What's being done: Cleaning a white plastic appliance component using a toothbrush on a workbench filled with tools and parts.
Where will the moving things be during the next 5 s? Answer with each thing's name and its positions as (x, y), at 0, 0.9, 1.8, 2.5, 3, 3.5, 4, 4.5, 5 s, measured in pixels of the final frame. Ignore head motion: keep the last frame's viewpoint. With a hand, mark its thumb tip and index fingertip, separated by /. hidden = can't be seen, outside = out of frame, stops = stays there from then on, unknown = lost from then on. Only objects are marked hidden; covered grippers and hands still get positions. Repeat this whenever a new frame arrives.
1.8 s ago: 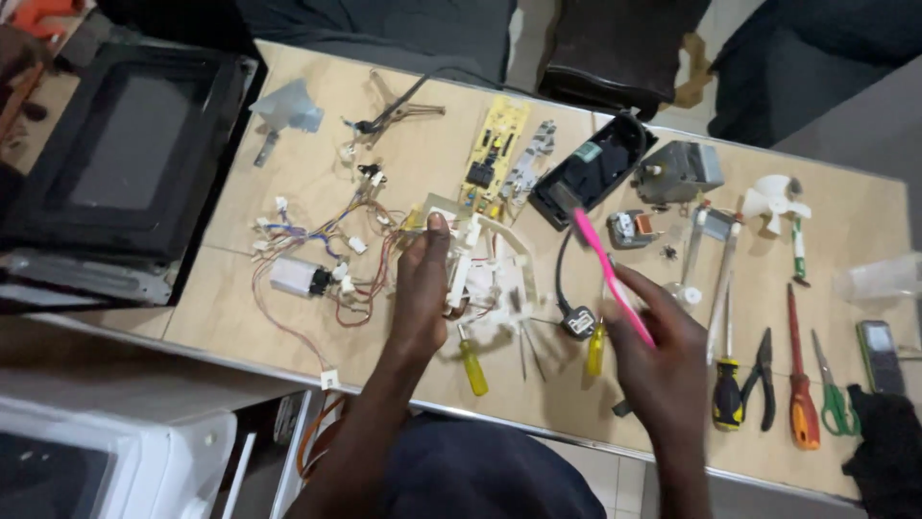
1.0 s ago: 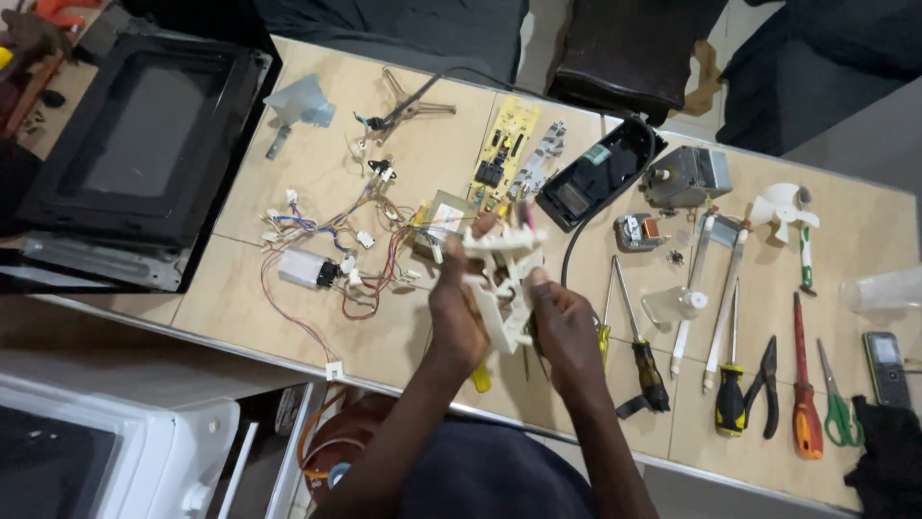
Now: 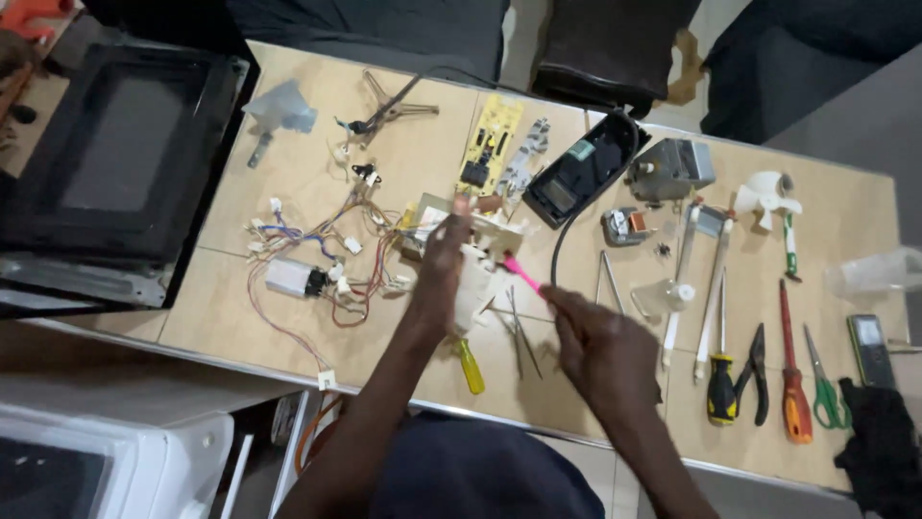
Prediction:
white plastic appliance bracket: (477, 267) (480, 235) (465, 238) (454, 225) (442, 223) (422, 230) (424, 227) (432, 233) (488, 260)
pink toothbrush: (536, 285) (517, 299) (518, 318) (485, 320) (496, 355) (508, 345) (471, 337) (466, 323) (483, 309)
left hand: (455, 204)/(497, 194) (439, 227)/(482, 187) (396, 210)/(480, 173) (384, 218)/(460, 169) (379, 221)/(441, 165) (337, 215)/(424, 166) (337, 211)/(430, 159) (359, 209)/(438, 174) (435, 202)/(495, 228)
right hand: (551, 311)/(546, 286) (540, 340)/(526, 310) (555, 367)/(543, 335) (504, 373)/(498, 334) (518, 389)/(511, 364) (544, 397)/(531, 363) (504, 385)/(486, 361) (502, 365)/(483, 336) (516, 358)/(502, 322)

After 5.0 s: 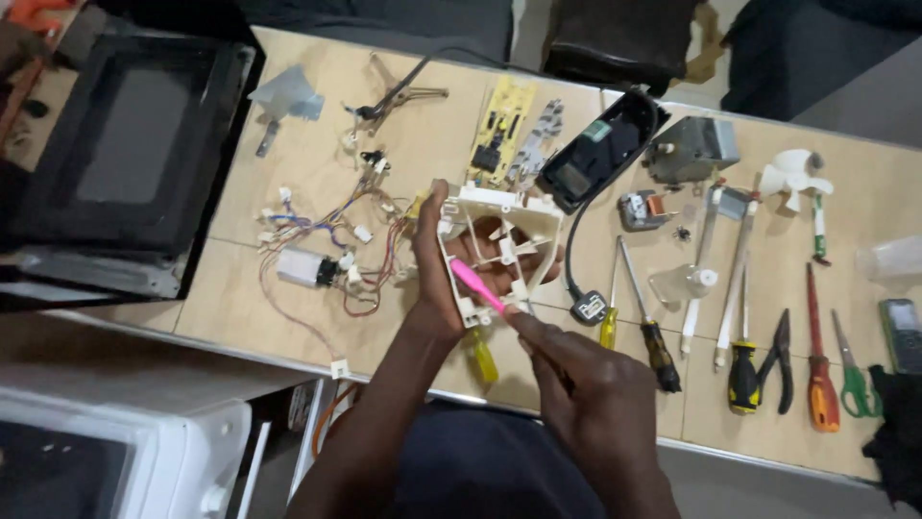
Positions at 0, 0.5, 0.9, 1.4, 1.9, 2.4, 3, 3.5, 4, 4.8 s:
white plastic appliance bracket: (497, 248) (484, 236) (503, 250) (501, 259) (501, 257) (500, 259) (491, 261) (510, 298) (508, 292) (500, 282)
pink toothbrush: (493, 298) (483, 299) (491, 288) (528, 284) (527, 277) (539, 294) (577, 288) (572, 313) (574, 296) (569, 299)
left hand: (441, 189)/(504, 214) (436, 175)/(514, 191) (452, 189)/(500, 227) (446, 204)/(501, 223) (448, 202)/(502, 228) (443, 208)/(499, 231) (441, 195)/(502, 227) (483, 223)/(538, 251) (476, 214)/(544, 270) (472, 213)/(508, 256)
right hand: (528, 349)/(513, 312) (518, 352)/(502, 307) (526, 342)/(510, 304) (555, 339)/(546, 302) (556, 326)/(540, 291) (565, 341)/(556, 302) (608, 323)/(596, 298) (596, 310)/(560, 307) (618, 324)/(582, 300) (614, 344)/(582, 307)

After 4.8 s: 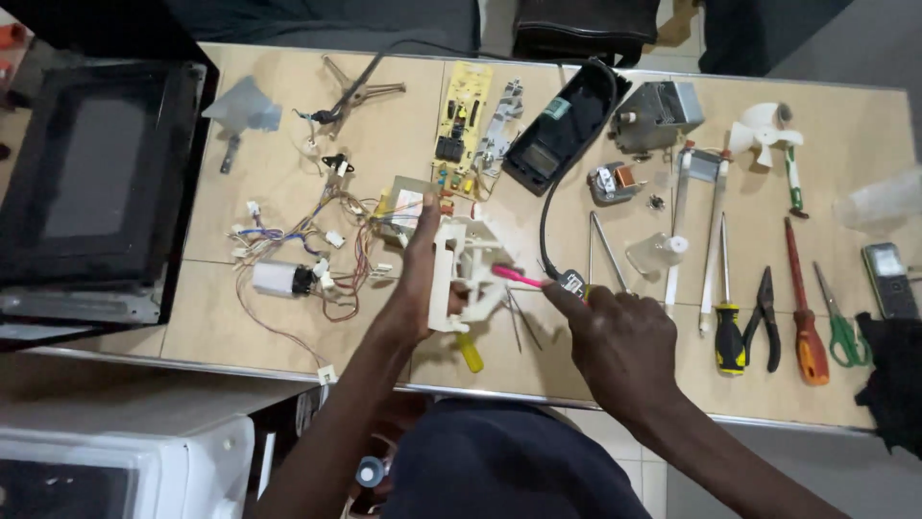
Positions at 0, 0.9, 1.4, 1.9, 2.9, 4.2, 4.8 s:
white plastic appliance bracket: (467, 272) (453, 252) (443, 256) (433, 255) (428, 238) (518, 208) (519, 299)
pink toothbrush: (536, 283) (529, 297) (497, 304) (487, 294) (495, 283) (591, 170) (552, 250)
left hand: (429, 205)/(474, 245) (387, 198)/(470, 199) (390, 199)/(417, 199) (369, 194)/(450, 184) (363, 188)/(442, 174) (264, 219)/(345, 194) (487, 307)/(507, 256)
right hand: (585, 322)/(550, 289) (551, 324)/(544, 296) (518, 325)/(504, 310) (507, 304)/(486, 291) (516, 296)/(498, 295) (572, 222)/(586, 254) (549, 296)/(573, 312)

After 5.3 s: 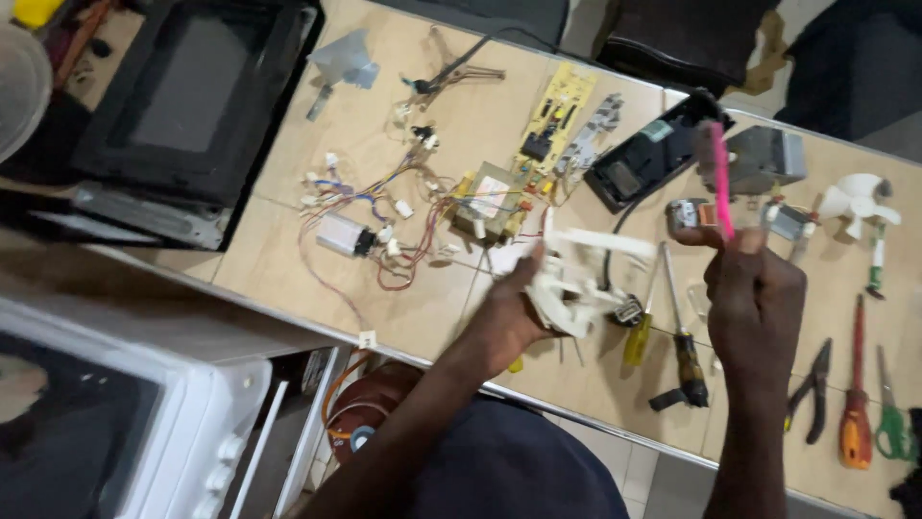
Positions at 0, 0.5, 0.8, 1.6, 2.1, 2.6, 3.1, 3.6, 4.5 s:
white plastic appliance bracket: (583, 281) (569, 252) (558, 253) (554, 243) (544, 251) (537, 228) (525, 274) (512, 292) (529, 306)
pink toothbrush: (722, 195) (570, 313) (571, 314) (553, 301) (551, 308) (588, 319) (678, 321) (656, 316) (735, 379)
left hand: (537, 252)/(574, 255) (531, 250)/(543, 227) (528, 270)/(492, 225) (525, 254)/(496, 209) (512, 261)/(480, 217) (504, 243)/(474, 195) (473, 219)/(536, 223) (450, 241)/(514, 251) (488, 283)/(517, 295)
right hand: (752, 228)/(681, 230) (583, 346)/(576, 317) (583, 345)/(575, 312) (561, 323)/(555, 294) (560, 326)/(547, 302) (617, 349)/(594, 324) (693, 357)/(680, 326) (670, 340)/(637, 328) (755, 411)/(709, 414)

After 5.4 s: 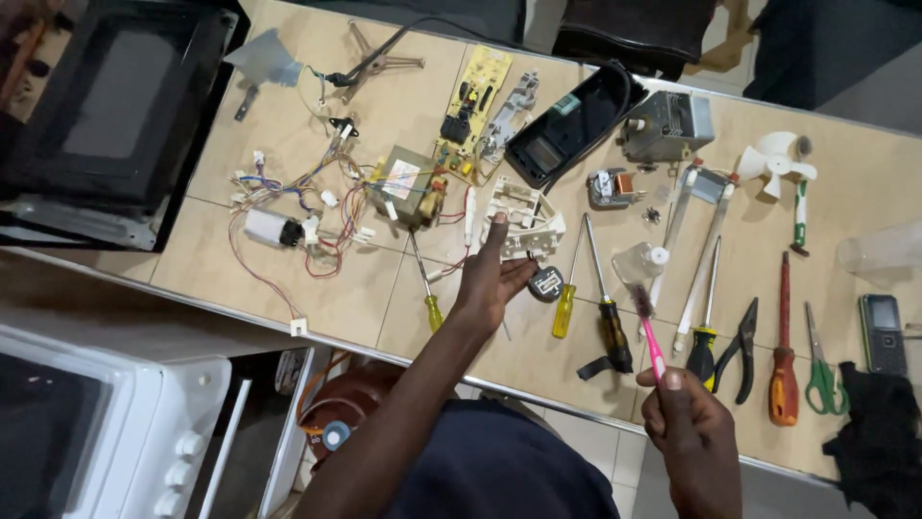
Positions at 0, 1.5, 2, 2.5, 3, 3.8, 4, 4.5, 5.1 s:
white plastic appliance bracket: (519, 221) (498, 248) (478, 186) (486, 191) (480, 189) (452, 193) (450, 194) (454, 190) (467, 199)
pink toothbrush: (653, 346) (438, 198) (482, 156) (600, 151) (506, 111) (427, 130) (442, 172) (438, 139) (446, 153)
left hand: (501, 218)/(503, 233) (467, 209)/(495, 219) (467, 217)/(455, 211) (465, 218)/(453, 166) (464, 227)/(454, 215) (425, 219)/(424, 211) (434, 225)/(428, 212) (455, 231)/(431, 193) (437, 223)/(439, 217)
right hand: (672, 370)/(635, 383) (546, 282)/(551, 271) (572, 304)/(566, 281) (642, 271)/(646, 249) (548, 277)/(551, 250) (513, 292)/(512, 257) (535, 310)/(531, 281) (534, 286)/(523, 268) (575, 282)/(571, 266)

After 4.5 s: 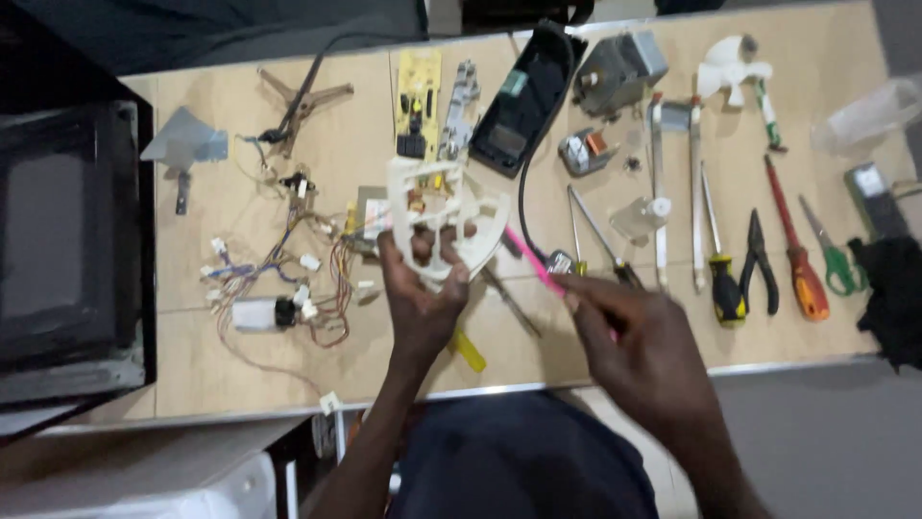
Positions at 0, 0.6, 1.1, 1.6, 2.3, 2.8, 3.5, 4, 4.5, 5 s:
white plastic appliance bracket: (445, 221) (467, 229) (383, 229) (382, 252) (414, 244) (436, 247) (456, 254) (464, 259) (471, 258) (471, 250)
pink toothbrush: (550, 283) (545, 275) (549, 266) (528, 292) (511, 291) stops
thin metal rod: (513, 306) (513, 306) (513, 306) (513, 306) (504, 293) (590, 294) (540, 300) (523, 339) (515, 362) (503, 392)
left hand: (462, 261)/(423, 232) (448, 266)/(443, 255) (352, 264)/(363, 255) (360, 280)/(370, 277) (396, 276)/(398, 270) (422, 279)/(415, 271) (438, 273)/(433, 261) (452, 275)/(423, 255) (462, 282)/(426, 257) (462, 271)/(424, 244)
right hand: (574, 298)/(550, 279) (610, 277)/(597, 261) (580, 277)/(574, 267) (556, 319)/(563, 308) (514, 322)/(525, 318) (571, 301)/(587, 300) (503, 296)/(517, 294) (496, 317)/(503, 324) (502, 329)/(504, 348) (491, 337)/(494, 344)

